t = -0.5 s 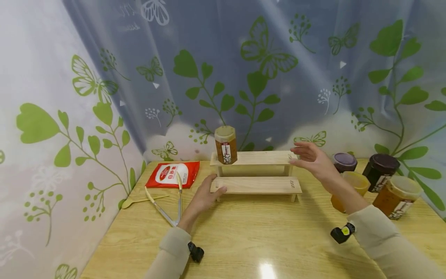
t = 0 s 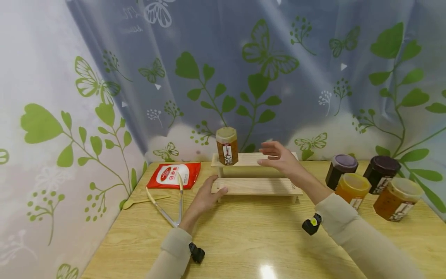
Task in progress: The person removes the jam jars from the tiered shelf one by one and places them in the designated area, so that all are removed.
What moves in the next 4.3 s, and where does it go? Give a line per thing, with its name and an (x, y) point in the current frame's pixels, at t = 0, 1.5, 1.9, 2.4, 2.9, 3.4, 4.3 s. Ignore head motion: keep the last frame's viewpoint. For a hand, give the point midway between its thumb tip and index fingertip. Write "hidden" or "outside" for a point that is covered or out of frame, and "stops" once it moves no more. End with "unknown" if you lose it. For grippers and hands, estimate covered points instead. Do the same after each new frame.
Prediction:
amber jam jar with a pale lid: (227, 146) (232, 148) (244, 152) (266, 159) (306, 181) (337, 208) (382, 220)
right hand: (259, 151) (230, 144) (242, 146) (263, 152) (301, 171) (335, 192) (373, 203)

